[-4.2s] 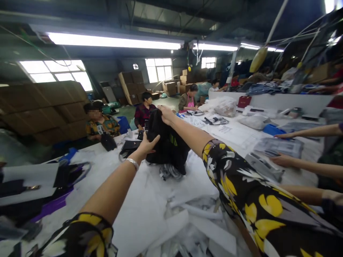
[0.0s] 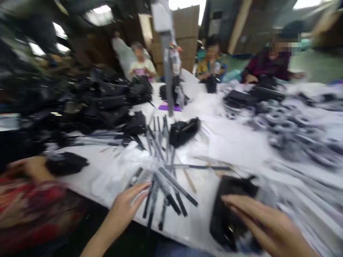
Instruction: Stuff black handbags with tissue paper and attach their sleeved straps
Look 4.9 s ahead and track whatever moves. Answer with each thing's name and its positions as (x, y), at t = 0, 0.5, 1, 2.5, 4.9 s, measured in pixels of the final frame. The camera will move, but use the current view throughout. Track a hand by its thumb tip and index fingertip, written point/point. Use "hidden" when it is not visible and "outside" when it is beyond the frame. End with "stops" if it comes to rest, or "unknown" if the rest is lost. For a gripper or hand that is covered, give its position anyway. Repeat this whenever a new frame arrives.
black handbag with wrapped handle: (233, 214) (233, 214) (234, 207) (235, 209) hidden
left hand: (149, 194)/(154, 186) (226, 241)/(225, 241) outside/(226, 251) outside unknown
right hand: (235, 209)/(226, 198) outside outside outside outside

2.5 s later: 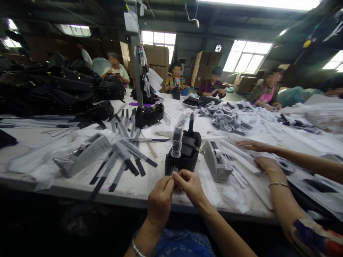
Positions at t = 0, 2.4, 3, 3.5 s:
black handbag with wrapped handle: (183, 153) hidden (185, 160) (185, 160)
small translucent strap sleeve: (174, 173) hidden (176, 184) (178, 186)
right hand: (174, 172)/(176, 182) (197, 183)/(193, 192) (178, 183)/(180, 194) (175, 187)/(174, 193)

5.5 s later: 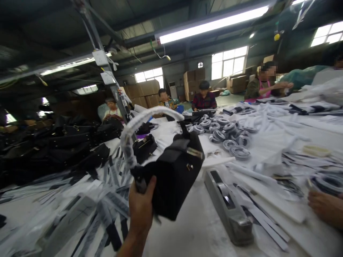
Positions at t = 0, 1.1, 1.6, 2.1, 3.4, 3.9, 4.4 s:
black handbag with wrapped handle: (171, 175) (177, 218) (172, 253) (167, 234) hidden hidden (178, 239)
white tissue sheet: (169, 133) (169, 133) (169, 133) (169, 133) (169, 133) (169, 133) (161, 155)

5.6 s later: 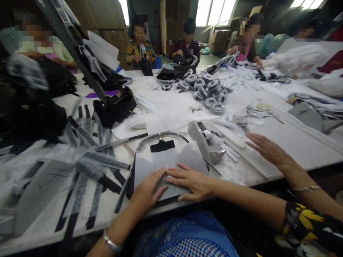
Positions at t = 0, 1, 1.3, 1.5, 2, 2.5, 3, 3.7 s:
black handbag with wrapped handle: (165, 170) (165, 170) (165, 170) (165, 170) (165, 170) (165, 170) (165, 170) (164, 161)
white tissue sheet: (169, 168) (167, 169) (167, 168) (167, 169) (166, 168) (168, 170) (167, 169) (165, 159)
left hand: (167, 185)/(168, 170) (164, 186)/(168, 178) (164, 186)/(169, 178) (163, 187)/(168, 178) (164, 191)/(170, 183) (164, 191)/(171, 181) (155, 190)/(162, 179) (159, 162)/(157, 161)
right hand: (180, 196)/(166, 180) (183, 180)/(171, 180) (182, 179)/(171, 179) (181, 182)/(167, 175) (181, 184)/(168, 176) (183, 182)/(171, 177) (181, 185)/(170, 172) (177, 153)/(175, 154)

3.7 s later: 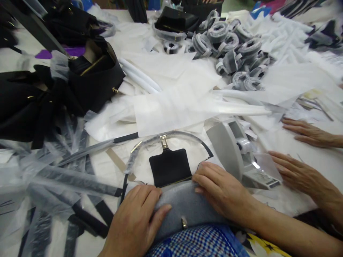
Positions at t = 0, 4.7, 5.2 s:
black handbag with wrapped handle: (175, 196) (138, 199) (173, 182)
white tissue sheet: (180, 207) hidden (191, 200)
left hand: (167, 206)/(162, 196) (175, 226)/(179, 210) (174, 206)/(187, 202)
right hand: (198, 188)/(193, 184) outside/(7, 239) (312, 124)/(291, 119)

